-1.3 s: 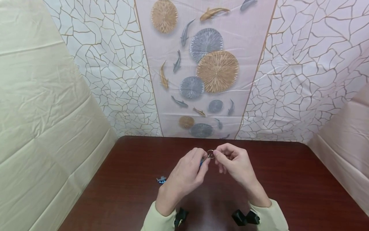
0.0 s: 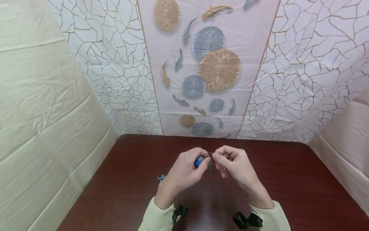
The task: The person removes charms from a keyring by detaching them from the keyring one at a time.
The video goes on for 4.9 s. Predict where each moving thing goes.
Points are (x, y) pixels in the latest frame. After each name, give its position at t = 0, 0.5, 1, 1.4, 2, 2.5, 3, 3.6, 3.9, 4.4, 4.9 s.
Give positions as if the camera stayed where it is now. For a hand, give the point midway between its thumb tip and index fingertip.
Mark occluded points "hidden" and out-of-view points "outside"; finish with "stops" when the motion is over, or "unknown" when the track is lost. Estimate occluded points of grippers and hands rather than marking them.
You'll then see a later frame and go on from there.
metal keyring with keys: (210, 160) (207, 164) (205, 170) (204, 174) (208, 165) (208, 163) (209, 162) (210, 159) (209, 162) (209, 161) (209, 165)
blue charm: (198, 161) (194, 161) (193, 164) (194, 167) (191, 168) (195, 166) (197, 168) hidden hidden hidden hidden
left hand: (212, 159) (209, 161) (207, 166) (205, 171) (206, 169) (207, 164) (209, 166) (209, 163) (210, 164) (209, 163) (213, 162)
right hand: (217, 157) (213, 162) (210, 169) (210, 173) (214, 166) stops

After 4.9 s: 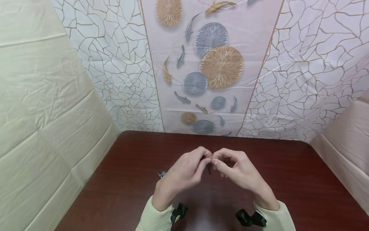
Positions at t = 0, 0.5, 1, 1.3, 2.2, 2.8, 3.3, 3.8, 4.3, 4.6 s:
blue charm: hidden (204, 166) hidden hidden (195, 160) (198, 162) stops

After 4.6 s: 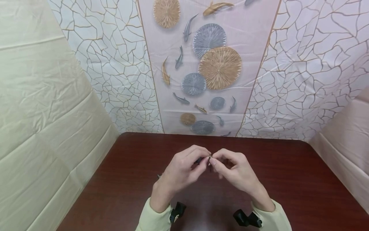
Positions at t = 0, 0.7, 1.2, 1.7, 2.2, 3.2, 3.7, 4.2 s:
metal keyring with keys: (210, 160) (211, 160) (210, 161) (209, 159) (215, 160) (239, 168) (246, 173) (249, 180)
blue charm: (198, 161) (199, 162) (198, 161) (197, 160) (197, 164) (196, 170) (196, 173) (207, 177)
left hand: (211, 157) (213, 158) (213, 158) (211, 156) (207, 154) (203, 162) (201, 165) (208, 171)
right hand: (215, 163) (216, 164) (216, 164) (216, 164) (220, 162) (244, 165) (251, 169) (253, 173)

